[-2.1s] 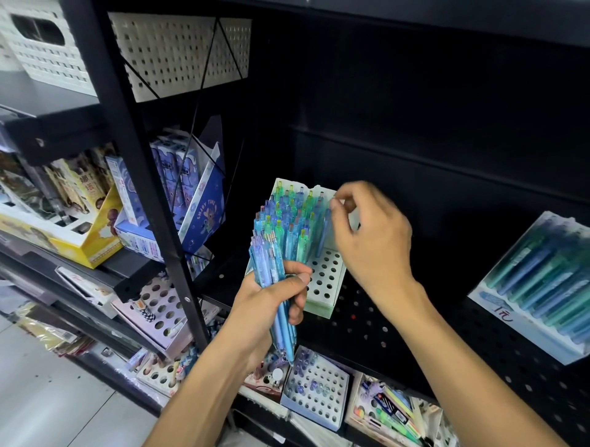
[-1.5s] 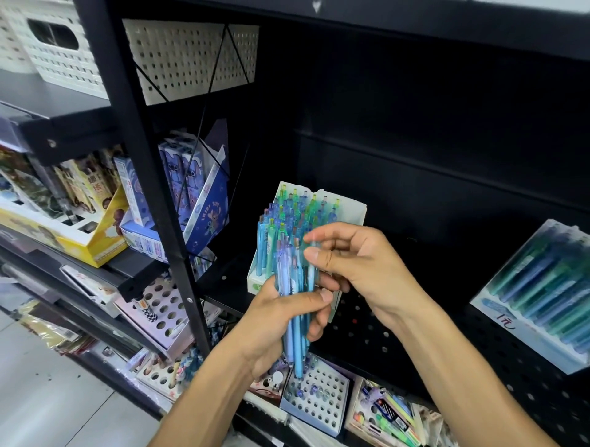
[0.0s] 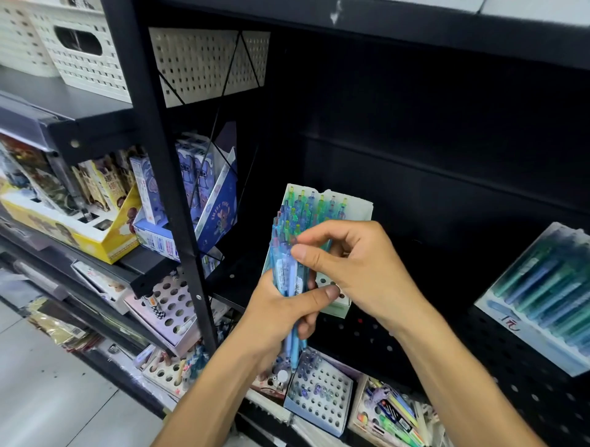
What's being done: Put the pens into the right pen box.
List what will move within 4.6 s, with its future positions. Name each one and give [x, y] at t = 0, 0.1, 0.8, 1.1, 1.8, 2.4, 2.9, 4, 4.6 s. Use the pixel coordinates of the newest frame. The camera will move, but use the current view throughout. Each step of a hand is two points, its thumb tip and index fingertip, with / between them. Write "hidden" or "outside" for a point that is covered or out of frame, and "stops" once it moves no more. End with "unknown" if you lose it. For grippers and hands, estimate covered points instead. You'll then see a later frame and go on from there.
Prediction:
bunch of blue and green pens: [289, 300] [295, 302] [282, 300] [274, 304] [280, 313] [295, 315] [264, 305] [261, 302] [280, 311]
blue gel pen: hidden hidden [382, 209] [350, 244] [334, 247] hidden hidden hidden hidden
blue gel pen: hidden hidden hidden hidden hidden [322, 292] [340, 257] [333, 254] hidden
green gel pen: hidden hidden hidden hidden hidden hidden [260, 277] [360, 249] [332, 267]
left hand: [340, 297]/[313, 295] [342, 295]/[319, 292] [318, 285]/[304, 287] [300, 275]/[297, 278] [299, 278]/[304, 270] [318, 285]/[334, 284] [282, 280]/[288, 265] [275, 275]/[288, 265] [302, 284]/[313, 274]
right hand: [293, 252]/[295, 246] [295, 267]/[300, 250] [411, 179]/[420, 172] [364, 216]/[372, 204] [333, 229]/[340, 220] [325, 234]/[327, 238] [347, 238]/[352, 231] [382, 219]/[380, 212] [339, 246]/[336, 239]

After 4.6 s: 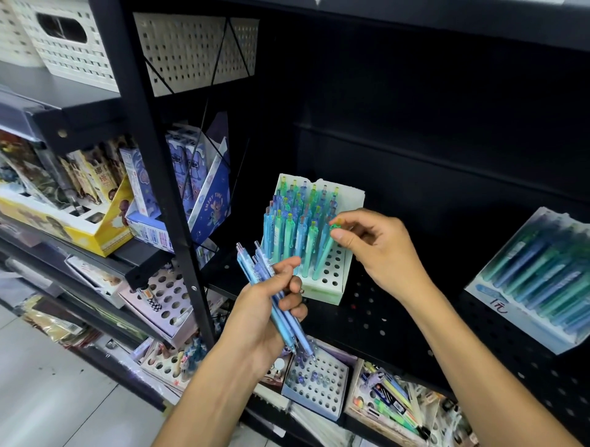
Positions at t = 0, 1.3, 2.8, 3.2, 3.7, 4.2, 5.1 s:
bunch of blue and green pens: [274, 298] [305, 304] [295, 298] [315, 297] [271, 288] [268, 291] [298, 296]
lavender-blue gel pen: hidden [357, 232] [337, 217] [340, 211] hidden hidden hidden
lavender-blue gel pen: hidden hidden hidden [324, 299] [371, 197] [347, 223] [340, 216]
left hand: [296, 271]/[306, 262] [340, 280]/[353, 281] [327, 278]/[336, 274] [350, 281]/[351, 286] [290, 264]/[308, 256] [286, 267]/[305, 259] [331, 291]/[335, 299]
right hand: [331, 233]/[328, 227] [373, 197]/[366, 196] [337, 205]/[338, 216] [312, 263]/[316, 258] [389, 176]/[388, 167] [354, 208]/[352, 196] [301, 264]/[301, 263]

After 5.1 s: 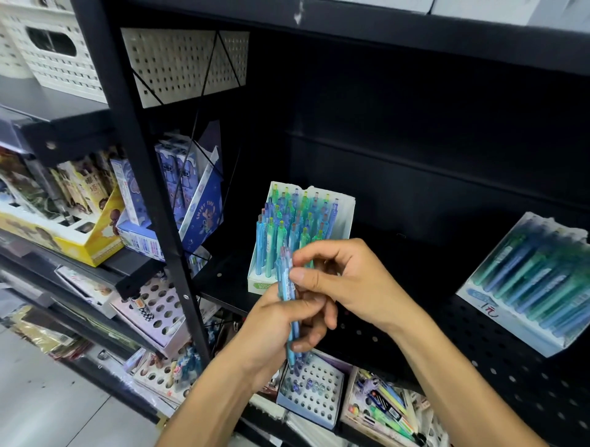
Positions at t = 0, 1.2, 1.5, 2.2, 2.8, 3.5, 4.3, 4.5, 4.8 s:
lavender-blue gel pen: [289, 290] [333, 236] [334, 236] [328, 242] [328, 239] [328, 239] hidden hidden hidden
light blue gel pen: hidden [258, 292] [258, 291] [267, 290] [352, 241] [341, 239] [328, 247] stops
left hand: [322, 298]/[325, 306] [282, 289]/[297, 267] [283, 287]/[298, 266] [291, 287]/[308, 268] [321, 287]/[320, 275] [281, 275]/[262, 244] [282, 276]/[266, 241] [282, 277]/[268, 242] [266, 275]/[263, 237]
right hand: [291, 272]/[291, 271] [339, 228]/[345, 220] [335, 230]/[341, 223] [330, 229]/[340, 227] [367, 222]/[367, 216] [348, 223]/[353, 213] [331, 235]/[332, 226] [325, 239]/[326, 228] [341, 265]/[357, 246]

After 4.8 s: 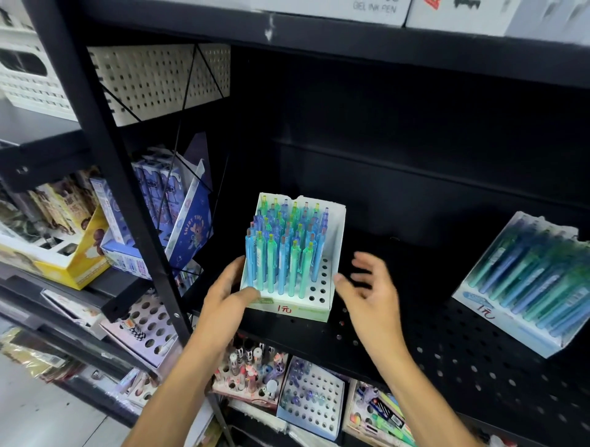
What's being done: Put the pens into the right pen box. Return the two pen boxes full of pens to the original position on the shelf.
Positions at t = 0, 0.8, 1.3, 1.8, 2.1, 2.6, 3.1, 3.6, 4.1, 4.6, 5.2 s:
green pen display box: [292, 258] [338, 278] [418, 301] [430, 314] [421, 306] [408, 306] [383, 312] [275, 395] outside hidden outside
blue pen display box: [524, 282] [524, 282] [524, 282] [523, 277] [519, 276] [514, 283] [509, 288] [425, 328] outside outside outside
left hand: [258, 289]/[253, 250] [306, 329]/[295, 271] [386, 352]/[364, 295] [397, 363]/[369, 306] [390, 353]/[363, 300] [375, 353]/[354, 302] [347, 367]/[325, 313] outside/[204, 397] outside unknown
right hand: [334, 275]/[350, 254] [383, 314]/[375, 290] [579, 342]/outside [587, 337]/[581, 332] [574, 326]/[573, 321] [588, 330]/[585, 333] [559, 351]/[548, 331] [507, 426]/[501, 380] outside outside outside

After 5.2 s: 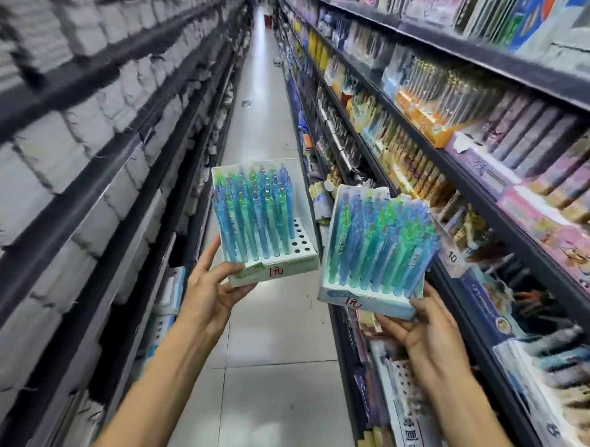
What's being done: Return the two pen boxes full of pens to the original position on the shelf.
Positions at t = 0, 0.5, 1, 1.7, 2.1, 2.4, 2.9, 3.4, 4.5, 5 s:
green pen display box: [264, 222] [258, 138] [263, 85] [280, 57] [305, 48] [332, 45] [341, 41] [342, 40] [348, 43] [365, 48]
blue pen display box: [376, 252] [330, 161] [317, 104] [316, 71] [329, 62] [355, 56] [371, 55] [374, 50] [376, 40] hidden
left hand: [243, 268]/[230, 233] [244, 160]/[236, 144] [253, 101]/[246, 92] [270, 66]/[268, 59] [293, 56]/[297, 49] [316, 53]/[322, 47] [327, 50]/[332, 40] [328, 46]/[337, 41] [332, 44]/[345, 48] [349, 55]/[364, 54]
right hand: [407, 303]/[409, 279] [344, 183]/[345, 171] [326, 121]/[327, 113] [321, 82]/[322, 75] [329, 73]/[334, 67] [347, 69]/[355, 66] [364, 63]/[371, 68] [371, 58]/[377, 52] [368, 53]/[371, 47] [354, 53]/[373, 46]

